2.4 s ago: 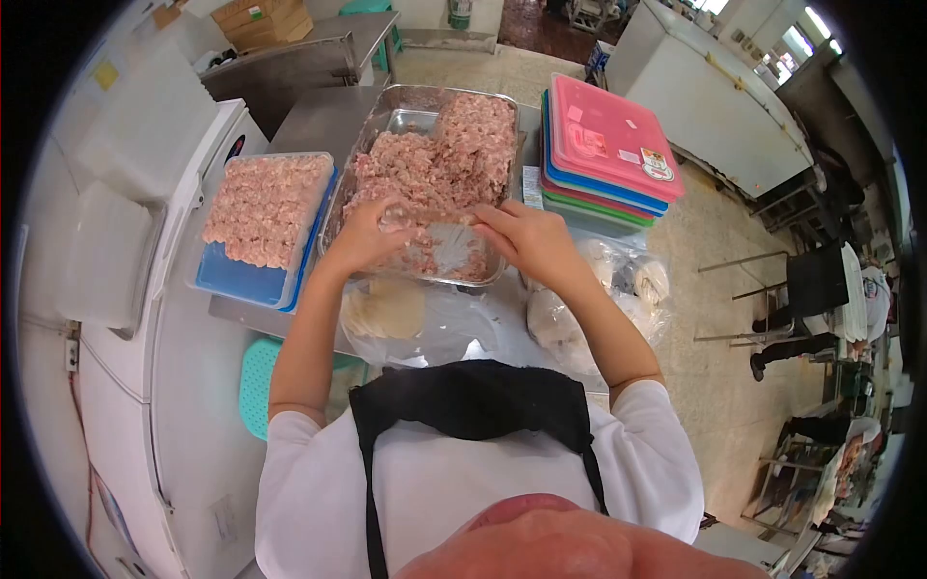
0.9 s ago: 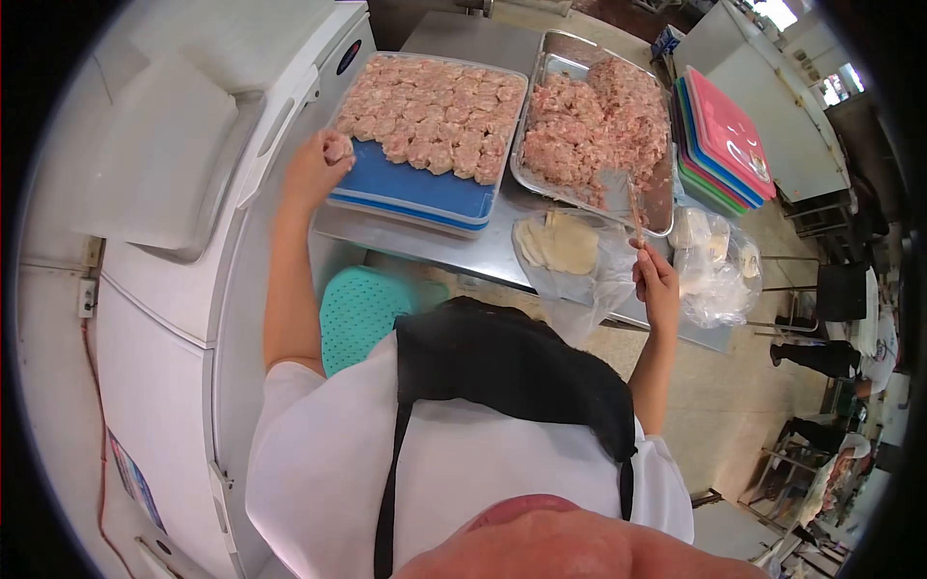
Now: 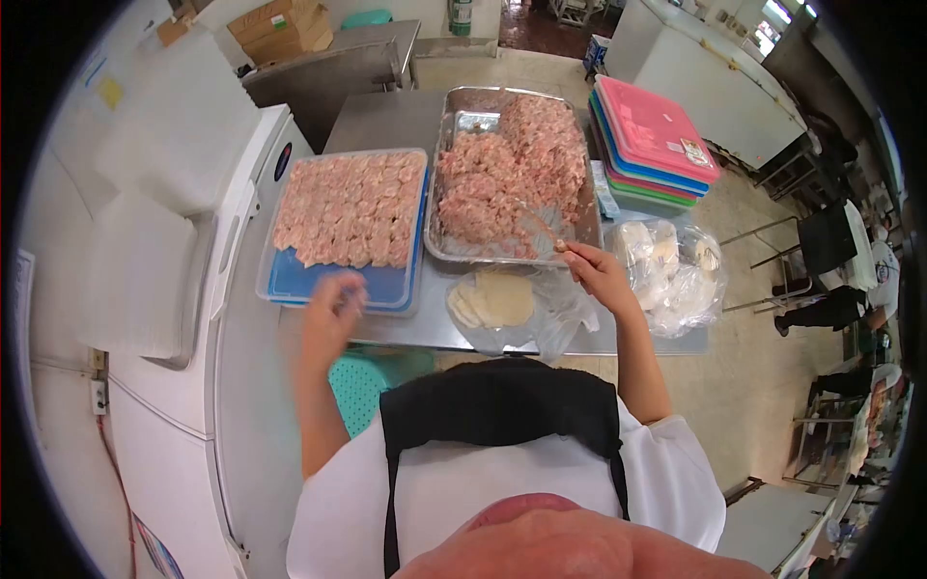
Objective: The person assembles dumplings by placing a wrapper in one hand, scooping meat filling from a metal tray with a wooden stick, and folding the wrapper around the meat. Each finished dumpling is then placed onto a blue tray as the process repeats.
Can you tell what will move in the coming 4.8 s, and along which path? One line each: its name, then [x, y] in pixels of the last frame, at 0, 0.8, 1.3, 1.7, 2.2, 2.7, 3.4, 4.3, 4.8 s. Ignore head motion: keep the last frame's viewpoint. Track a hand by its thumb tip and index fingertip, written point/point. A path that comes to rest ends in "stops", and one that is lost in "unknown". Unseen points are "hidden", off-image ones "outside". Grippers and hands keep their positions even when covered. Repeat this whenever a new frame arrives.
wooden spreading stick: [547, 234] [597, 219] [587, 221] [544, 253] [563, 218] [533, 253] [509, 283] [504, 283] [512, 281]
round dumpling wrapper: hidden hidden hidden hidden hidden hidden [491, 301] [491, 301] [471, 291]
right hand: [567, 256]/[559, 251] [617, 235]/[604, 229] [608, 224]/[615, 223] [566, 257]/[569, 257] [592, 223]/[599, 226] [555, 258]/[551, 257] [525, 311]/[526, 297] stops

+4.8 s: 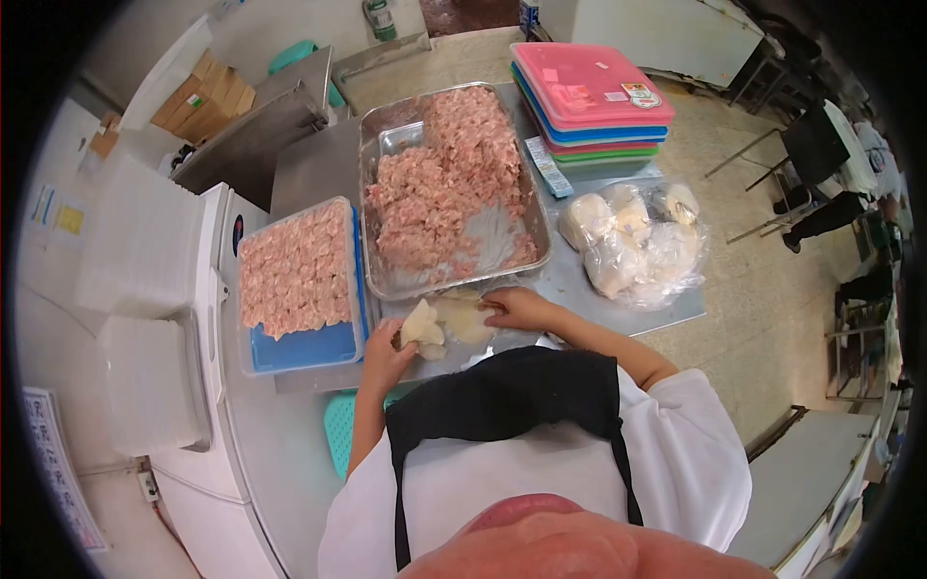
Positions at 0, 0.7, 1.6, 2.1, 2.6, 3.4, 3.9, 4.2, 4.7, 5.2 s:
wooden spreading stick: [466, 300] [479, 302] [494, 290] [485, 255] [483, 237] [485, 233] [485, 233] [483, 232] [482, 230] [477, 268]
round dumpling wrapper: [422, 326] [449, 309] [454, 304] [463, 305] [438, 283] [438, 284] [438, 281] [438, 282] [435, 281] [437, 312]
left hand: [417, 345]/[409, 326] [447, 314]/[443, 302] [452, 311]/[457, 294] [463, 325]/[477, 307] [431, 285]/[436, 273] [434, 286]/[440, 273] [434, 287]/[438, 274] [434, 286]/[438, 274] [433, 283]/[434, 271] [430, 315]/[436, 298]
right hand: [489, 326]/[483, 306] [491, 315]/[486, 307] [519, 305]/[512, 289] [504, 272]/[500, 261] [507, 257]/[504, 254] [505, 250]/[504, 254] [505, 249]/[504, 255] [505, 249]/[506, 255] [506, 249]/[505, 253] [507, 295]/[500, 298]

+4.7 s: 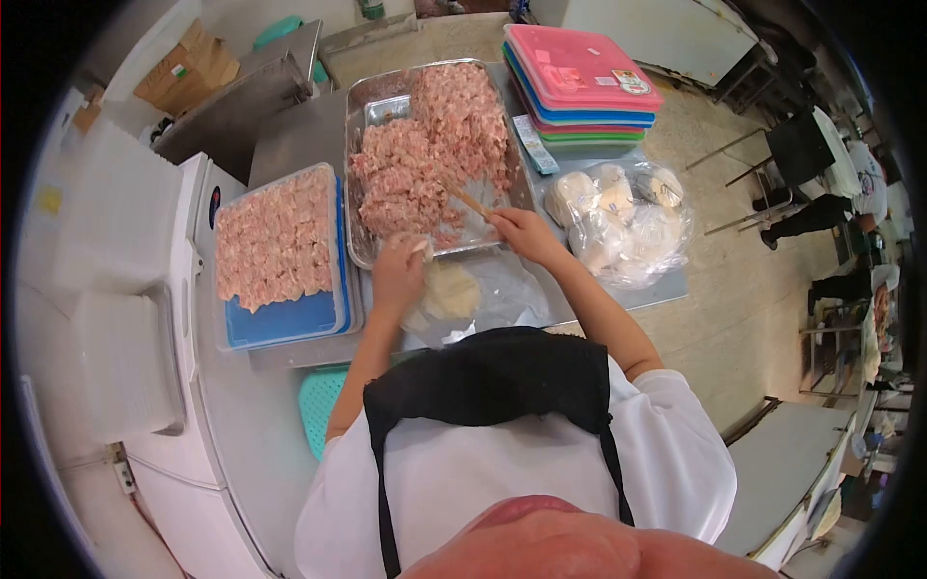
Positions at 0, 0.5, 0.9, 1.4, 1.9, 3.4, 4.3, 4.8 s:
wooden spreading stick: [469, 200] [465, 236] [412, 318] [359, 337] [372, 356] [466, 215] [410, 198] [453, 226]
round dumpling wrapper: [420, 249] [423, 278] [378, 371] [342, 391] [349, 406] [417, 321] [443, 286] [359, 278]
left hand: [418, 251]/[419, 239] [416, 280]/[423, 264] [382, 376]/[393, 362] [338, 395]/[349, 383] [350, 411]/[361, 400] [424, 324]/[433, 306] [433, 286]/[433, 273] [345, 280]/[334, 265]
right hand: [493, 220]/[491, 224] [494, 263]/[486, 267] [443, 344]/[433, 346] [393, 365]/[385, 365] [404, 385]/[393, 387] [481, 219]/[483, 213] [446, 180]/[448, 177] [468, 228]/[476, 229]

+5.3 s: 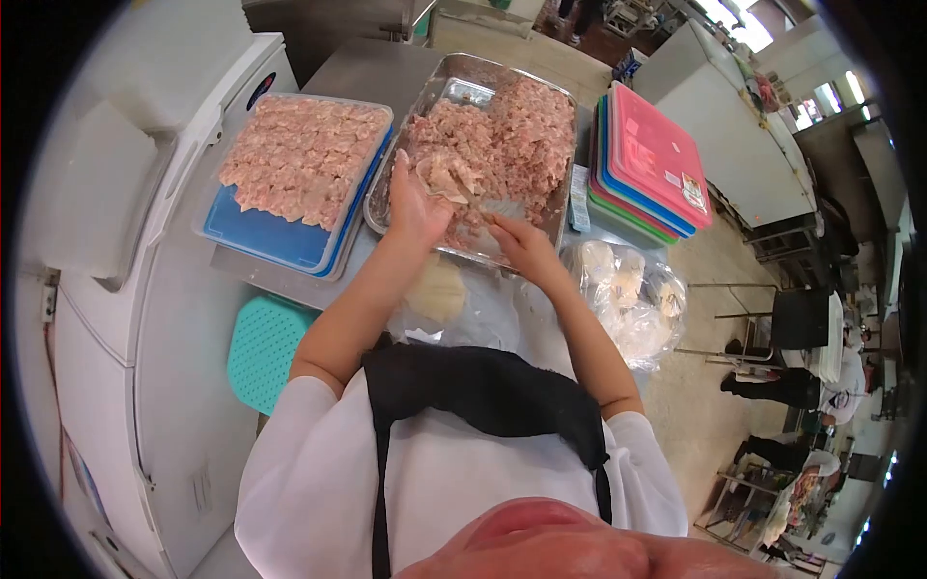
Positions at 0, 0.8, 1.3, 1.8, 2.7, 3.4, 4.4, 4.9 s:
wooden spreading stick: [472, 211] [468, 181] [468, 188] [534, 213] [538, 181] [544, 203] [321, 222] [385, 242]
round dumpling wrapper: [440, 179] [419, 174] [418, 169] [473, 192] [469, 174] [464, 175] [302, 206] [204, 196]
left hand: [406, 152]/[442, 143] [387, 146]/[418, 145] [404, 140]/[429, 135] [489, 223]/[508, 178] [497, 199]/[488, 157] [484, 209]/[474, 151] [320, 235]/[320, 204] [208, 207]/[201, 178]
right hand: [496, 229]/[492, 224] [497, 220]/[496, 210] [512, 218]/[508, 203] [577, 254]/[561, 244] [575, 217]/[564, 204] [573, 229]/[566, 219] [385, 261]/[392, 238] [394, 270]/[399, 258]

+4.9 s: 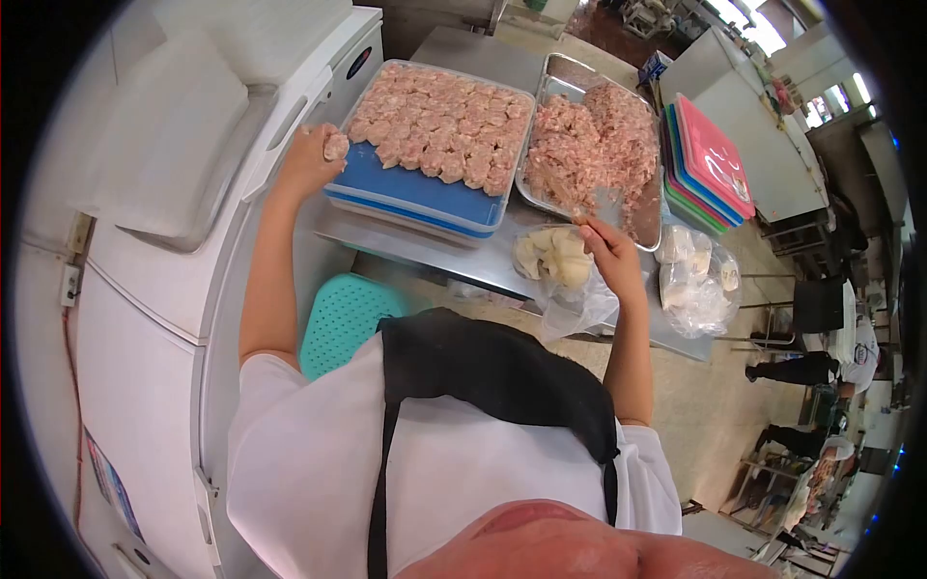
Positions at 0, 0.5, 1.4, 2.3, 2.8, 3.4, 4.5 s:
wooden spreading stick: [571, 207] [591, 215] [614, 223] [596, 195] [625, 186] [611, 181] [631, 176]
round dumpling wrapper: [335, 146] [371, 143] [371, 151] stops
round dumpling wrapper: hidden [573, 261] [573, 261] [567, 239] [552, 168] [570, 159] [566, 169]
left hand: [344, 158]/[337, 126] [381, 148]/[362, 110] [587, 262]/[590, 247] [565, 221]/[560, 221] [551, 156]/[553, 149] [547, 121]/[581, 134] [587, 187]/[574, 163]
right hand: [583, 231]/[578, 222] [599, 243]/[592, 236] [639, 227]/[639, 230] [613, 202]/[612, 204] [638, 197]/[625, 208] [641, 209]/[637, 199] [655, 200]/[649, 186]

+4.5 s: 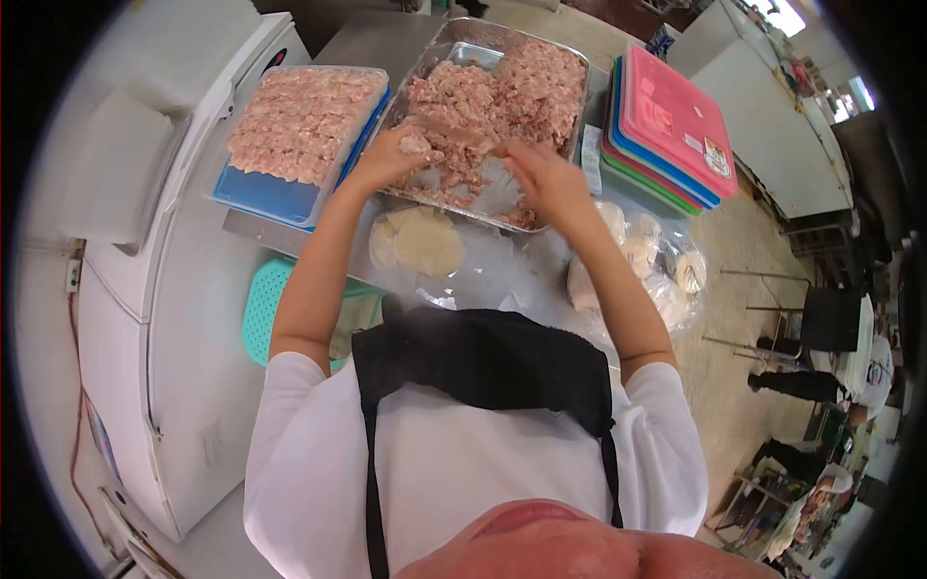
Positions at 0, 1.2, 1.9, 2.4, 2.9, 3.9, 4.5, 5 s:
wooden spreading stick: [466, 140] [393, 179] [230, 187] [387, 211] [393, 206] [387, 215] [398, 208] [466, 176]
round dumpling wrapper: [414, 145] [364, 168] [230, 181] [207, 163] [223, 159] [222, 158] [236, 159] [226, 159]
left hand: [429, 163]/[424, 136] [389, 194]/[390, 149] [239, 198]/[242, 161] [206, 179]/[201, 154] [219, 166]/[217, 152] [219, 172]/[216, 153] [239, 159]/[237, 133] [347, 223]/[355, 211]
right hand: [509, 167]/[502, 150] [473, 202]/[466, 180] [270, 206]/[278, 188] [387, 240]/[395, 230] [392, 238]/[401, 228] [389, 244]/[397, 235] [399, 246]/[409, 231] [489, 196]/[498, 199]

